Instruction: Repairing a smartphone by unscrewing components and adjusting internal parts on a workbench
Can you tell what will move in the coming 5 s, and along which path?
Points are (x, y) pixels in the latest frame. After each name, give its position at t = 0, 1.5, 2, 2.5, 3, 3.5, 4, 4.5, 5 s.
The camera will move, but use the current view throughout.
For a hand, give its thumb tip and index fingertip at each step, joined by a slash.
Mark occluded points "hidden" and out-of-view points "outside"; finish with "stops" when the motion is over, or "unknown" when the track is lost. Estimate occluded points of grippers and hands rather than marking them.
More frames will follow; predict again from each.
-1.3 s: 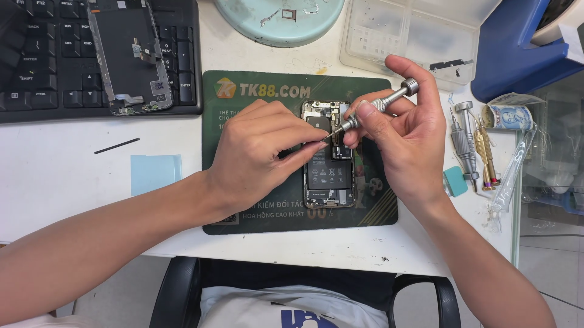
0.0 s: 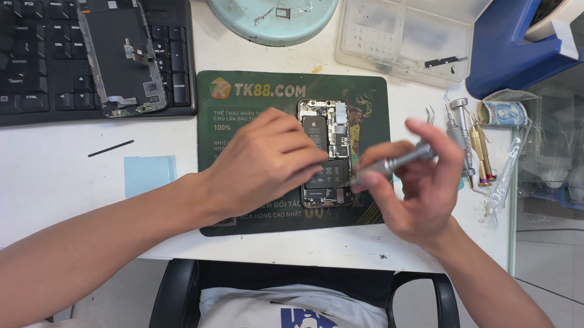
silver precision screwdriver: (394, 163) (358, 195) (351, 195) (347, 196) (346, 197) (347, 196) (344, 196) (465, 13) (440, 20)
left hand: (322, 165)/(324, 156) (312, 190)/(320, 186) (319, 186)/(316, 187) (318, 185)/(312, 189) (317, 211)/(308, 190) (324, 200)/(306, 192) (324, 204)/(314, 190) (320, 211)/(316, 191) (324, 213)/(318, 192)
right hand: (369, 172)/(407, 133) (344, 217)/(348, 195) (349, 209)/(344, 190) (337, 207)/(346, 188) (341, 203)/(344, 184) (339, 207)/(343, 186) (329, 201)/(349, 183) (447, 4)/outside (425, 10)/outside

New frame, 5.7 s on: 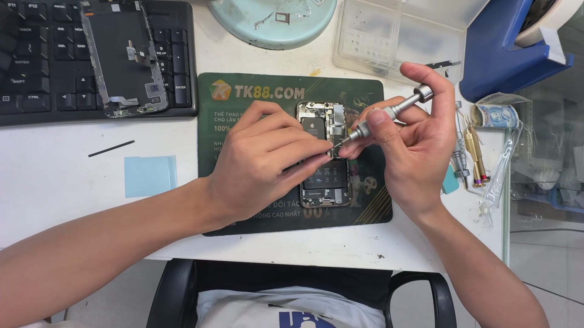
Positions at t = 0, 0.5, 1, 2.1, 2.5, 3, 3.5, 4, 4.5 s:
silver precision screwdriver: (383, 117) (382, 120) (381, 120) (368, 196) (359, 201) (353, 202) stops
left hand: (331, 150)/(328, 147) (332, 149)/(325, 152) (335, 153)/(326, 148) (325, 174)/(321, 176) (327, 173)/(317, 178) (327, 173)/(315, 177) (326, 173)/(311, 180) stops
right hand: (375, 108)/(405, 75) (372, 113)/(401, 79) (370, 115)/(399, 80) (355, 207)/(381, 181) (357, 213)/(350, 213) (340, 213)/(337, 198) (348, 210)/(338, 197) (344, 205)/(341, 190) (333, 200)/(359, 209)

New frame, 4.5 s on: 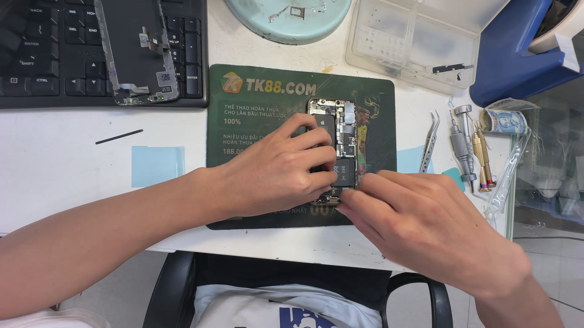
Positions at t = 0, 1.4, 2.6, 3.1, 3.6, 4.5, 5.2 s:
left hand: (336, 174)/(318, 178) (334, 175)/(321, 176) (334, 176)/(318, 177) (335, 176)/(319, 174) (334, 174)/(319, 175) (333, 177)/(320, 175) (331, 143)/(328, 136)
right hand: (344, 200)/(370, 211) (364, 202)/(332, 191) (350, 196)/(358, 189) (350, 197)/(336, 178) (349, 203)/(341, 183) (348, 220)/(332, 182) (367, 216)/(341, 176)

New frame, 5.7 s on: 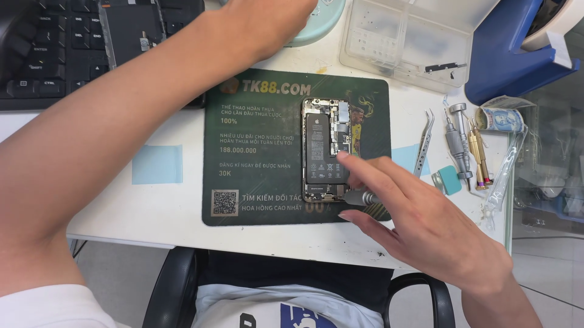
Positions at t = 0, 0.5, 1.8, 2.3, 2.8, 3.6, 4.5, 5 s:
silver precision screwdriver: (363, 198) (391, 196) (420, 174) (420, 176) (424, 173) (417, 184) (394, 184) (393, 184)
right hand: (351, 212)/(342, 158) (376, 206)/(394, 148) (399, 179)/(435, 133) (401, 182)/(435, 135) (404, 180)/(437, 134) (396, 189)/(431, 149) (378, 189)/(400, 153) (378, 191)/(397, 154)

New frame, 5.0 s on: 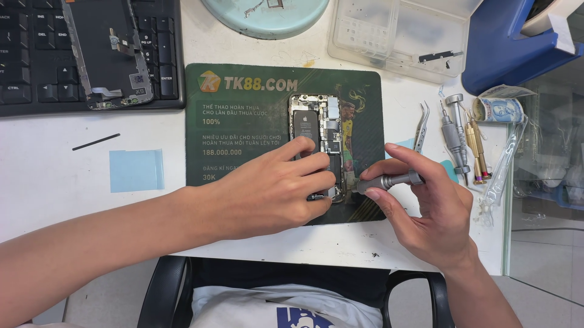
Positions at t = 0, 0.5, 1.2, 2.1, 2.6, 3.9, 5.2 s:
silver precision screwdriver: (389, 181) (389, 180) (377, 194) (370, 189) (364, 195) (402, 200) (359, 215)
left hand: (322, 182)/(300, 201) (319, 182)/(299, 202) (320, 184)/(301, 202) (328, 197)/(311, 209) (325, 186)/(307, 198) (334, 193)/(307, 187) (329, 192)/(309, 197)
right hand: (373, 189)/(392, 149) (374, 187)/(394, 148) (365, 195)/(375, 168) (362, 195)/(351, 178) (363, 206)/(345, 187) (401, 206)/(395, 186) (353, 203)/(343, 194)

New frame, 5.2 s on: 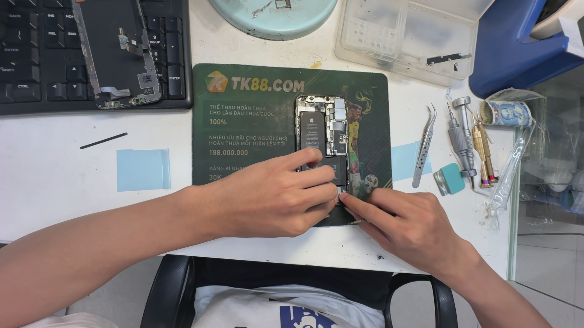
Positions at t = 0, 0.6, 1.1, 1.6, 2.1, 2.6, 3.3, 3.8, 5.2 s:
silver precision screwdriver: (363, 217) (363, 222) (366, 209) (363, 215) (363, 222) (441, 187) (444, 168) (426, 167) (376, 180)
left hand: (334, 194)/(314, 198) (332, 206)/(302, 212) (321, 205)/(307, 207) (322, 211)/(304, 214) (323, 208)/(300, 216) (322, 203)/(297, 216) (322, 206)/(296, 218) (323, 203)/(295, 219) (343, 198)/(306, 211)
right hand: (357, 205)/(347, 196) (349, 205)/(344, 195) (345, 199)/(346, 198) (346, 202)/(345, 196) (348, 206)/(343, 195) (431, 193)/(423, 150) (420, 179)/(466, 127) (412, 173)/(450, 133) (373, 182)/(387, 141)

